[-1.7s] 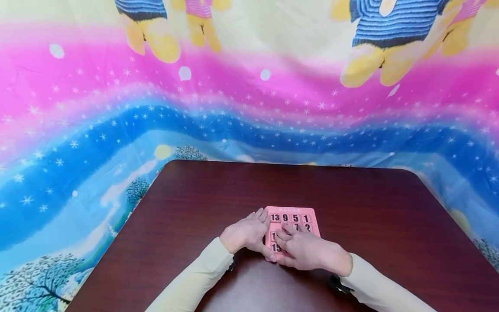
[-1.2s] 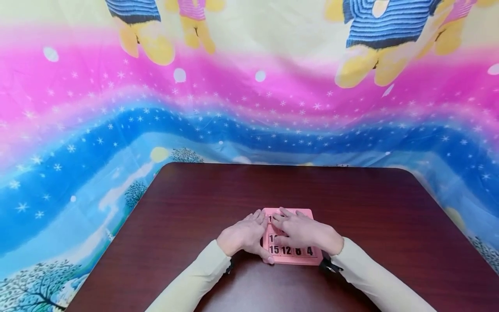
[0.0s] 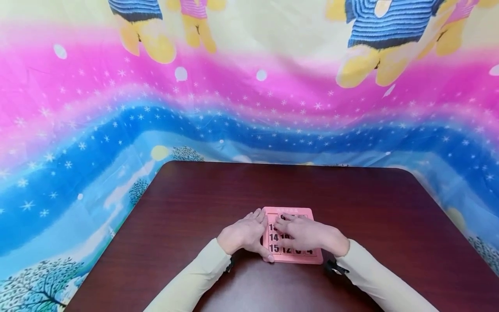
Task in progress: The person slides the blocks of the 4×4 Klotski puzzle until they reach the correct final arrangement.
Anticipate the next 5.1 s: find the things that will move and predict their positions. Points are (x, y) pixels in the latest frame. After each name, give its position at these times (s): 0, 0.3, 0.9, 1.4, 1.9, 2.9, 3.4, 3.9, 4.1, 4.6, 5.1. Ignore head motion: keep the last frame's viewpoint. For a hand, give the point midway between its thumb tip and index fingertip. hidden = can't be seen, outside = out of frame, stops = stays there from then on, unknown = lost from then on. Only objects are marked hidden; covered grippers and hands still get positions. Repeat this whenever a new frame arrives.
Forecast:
pink number 1 tile: hidden hidden hidden hidden hidden hidden hidden (304, 219) (301, 218) (293, 218) (292, 218)
right hand: (278, 234) (285, 230) (281, 231) (276, 230) (292, 228) (284, 229) (299, 228) (309, 229) (307, 231) (297, 231) (306, 242)

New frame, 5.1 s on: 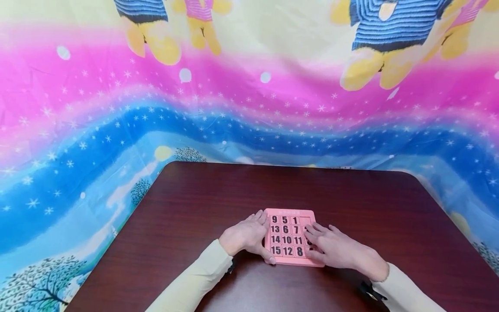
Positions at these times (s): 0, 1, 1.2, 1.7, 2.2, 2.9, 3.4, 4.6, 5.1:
pink number 3 tile: (310, 241) (310, 241) (310, 241) (309, 240) (309, 234) (307, 230) stops
pink number 4 tile: (312, 252) (312, 252) (312, 252) (312, 252) (312, 252) (312, 252) (312, 252) (309, 240) (309, 240)
right hand: (308, 244) (306, 235) (306, 245) (313, 255) (311, 249) (316, 250) (317, 270) (312, 260) (305, 265)

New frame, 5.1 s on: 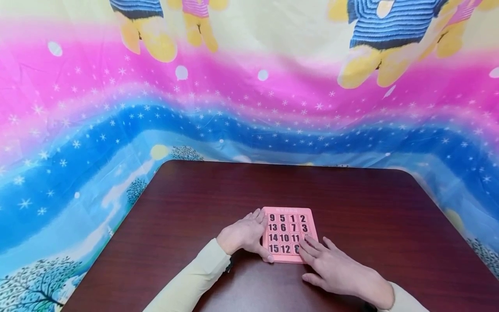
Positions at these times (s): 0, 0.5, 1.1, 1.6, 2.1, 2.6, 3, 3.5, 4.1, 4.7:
pink number 8 tile: (298, 249) (302, 249) (308, 249) hidden hidden hidden hidden hidden hidden hidden
pink number 12 tile: (285, 249) (285, 249) (285, 249) (285, 248) (288, 250) (297, 249) hidden hidden hidden (298, 251)
pink number 15 tile: (274, 248) (274, 248) (274, 248) (274, 248) (274, 248) (274, 248) (274, 249) (274, 248) (286, 249) (286, 250)
right hand: (302, 263) (300, 267) (308, 264) (290, 267) (292, 268) (302, 267) (284, 264) (281, 266) (294, 266) (281, 251)

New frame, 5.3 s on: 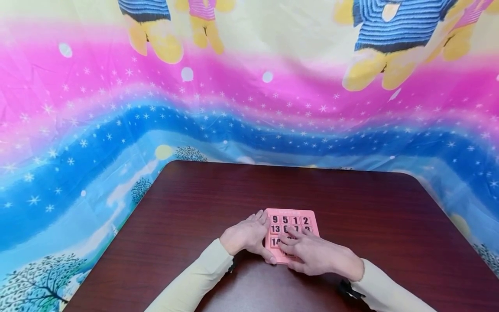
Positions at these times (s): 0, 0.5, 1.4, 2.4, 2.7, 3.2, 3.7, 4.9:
pink number 13 tile: (275, 229) (275, 229) (276, 229) (276, 239) stops
right hand: (285, 256) (286, 266) (282, 242) (282, 255) (280, 238) (279, 232) (281, 243) (290, 232)

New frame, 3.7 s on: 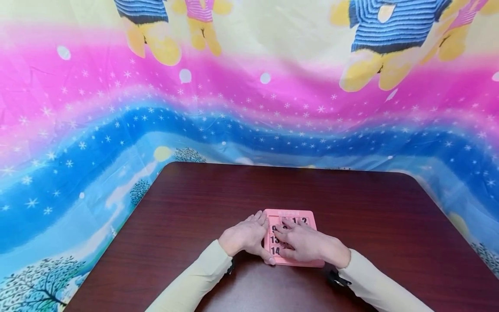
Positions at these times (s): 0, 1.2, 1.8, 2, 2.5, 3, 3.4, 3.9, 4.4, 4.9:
pink number 1 tile: (294, 220) hidden hidden hidden hidden (293, 221) (291, 220) (287, 221) stops
right hand: (279, 243) (289, 232) (285, 233) (281, 233) (284, 230) (299, 233) (297, 234) unknown

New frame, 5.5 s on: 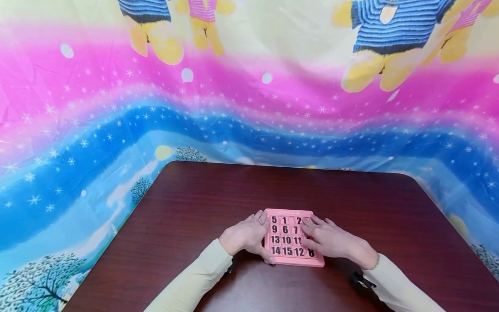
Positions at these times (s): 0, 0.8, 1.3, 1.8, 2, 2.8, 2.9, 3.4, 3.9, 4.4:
pink number 4 tile: (309, 241) (309, 241) (309, 241) (309, 241) (309, 241) (309, 240) (309, 240) (308, 235) (307, 230) (306, 230)
right hand: (304, 235) (306, 244) (308, 244) (307, 236) (306, 234) (312, 257) (312, 257) (310, 251) (311, 244) (315, 264)

